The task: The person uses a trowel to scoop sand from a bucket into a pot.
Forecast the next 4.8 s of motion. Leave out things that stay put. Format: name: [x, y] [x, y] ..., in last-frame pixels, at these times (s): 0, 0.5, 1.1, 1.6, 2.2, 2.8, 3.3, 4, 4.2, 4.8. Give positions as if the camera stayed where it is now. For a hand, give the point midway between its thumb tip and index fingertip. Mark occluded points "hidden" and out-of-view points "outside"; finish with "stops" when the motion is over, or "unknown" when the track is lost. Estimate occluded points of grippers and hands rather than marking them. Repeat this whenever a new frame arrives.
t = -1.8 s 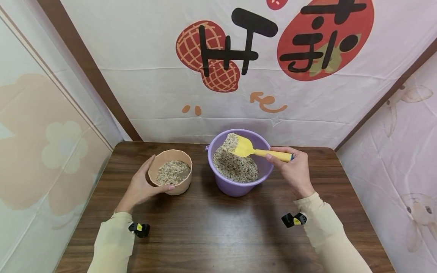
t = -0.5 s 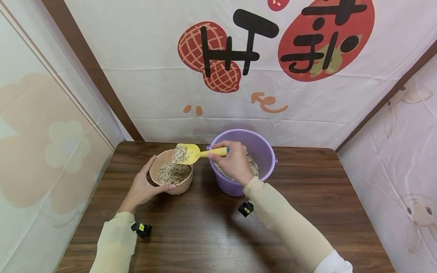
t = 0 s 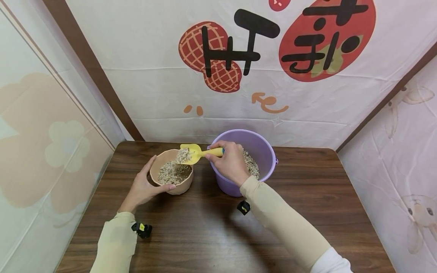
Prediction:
yellow plastic trowel: [201, 154] [205, 154] [205, 159] [206, 160] [210, 157] [239, 152] [257, 156] [261, 159] stops
right hand: [198, 151] [201, 152] [203, 160] [203, 160] [210, 157] [243, 153] [260, 157] [265, 159] stops

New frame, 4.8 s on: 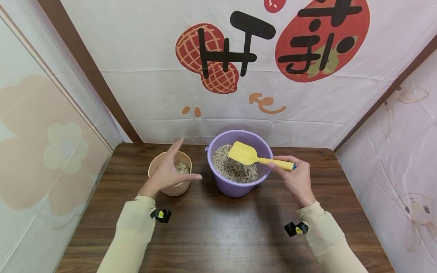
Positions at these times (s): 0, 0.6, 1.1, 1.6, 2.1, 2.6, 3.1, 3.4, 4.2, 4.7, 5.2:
yellow plastic trowel: [259, 160] [260, 159] [260, 159] [262, 162] [260, 164] [258, 165] [251, 163] [248, 161] [243, 158] stops
left hand: [184, 156] [209, 158] stops
right hand: [263, 160] [263, 160] [263, 159] [262, 158] [257, 160] [251, 161] [245, 157] stops

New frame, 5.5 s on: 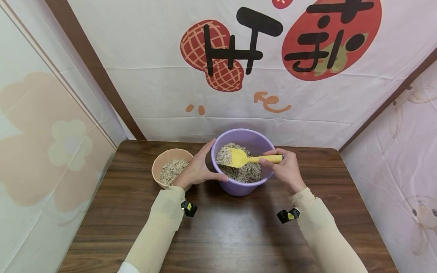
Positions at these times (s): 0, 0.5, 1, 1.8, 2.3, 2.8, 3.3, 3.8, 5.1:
yellow plastic trowel: [250, 159] [259, 158] [262, 157] [264, 158] [264, 158] [262, 158] [250, 156] [220, 154] [211, 154]
left hand: [213, 157] [213, 157] [213, 157] [206, 153] [169, 152] [157, 165] [158, 168] stops
right hand: [252, 158] [264, 157] [267, 157] [269, 157] [269, 157] [267, 157] [255, 155] [225, 153] [209, 152]

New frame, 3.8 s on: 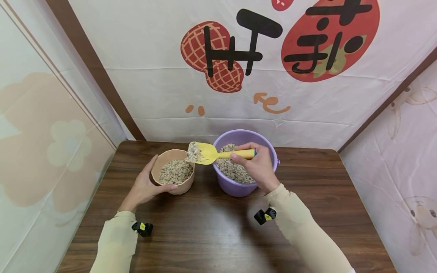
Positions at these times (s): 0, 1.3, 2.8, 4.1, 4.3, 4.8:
yellow plastic trowel: [220, 155] [211, 154] [208, 154] [244, 148] [258, 147] [291, 145]
right hand: [224, 153] [209, 152] [205, 154] [251, 148] [265, 147] [296, 148]

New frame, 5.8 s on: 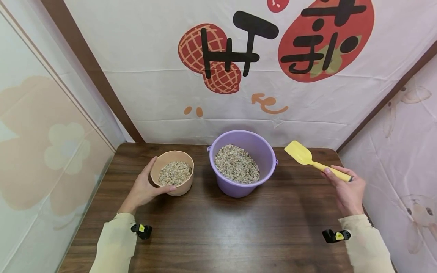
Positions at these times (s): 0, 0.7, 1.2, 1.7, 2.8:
yellow plastic trowel: [315, 164] [305, 179] [303, 183] stops
right hand: [317, 167] [306, 180] [304, 185] [302, 185] [302, 191]

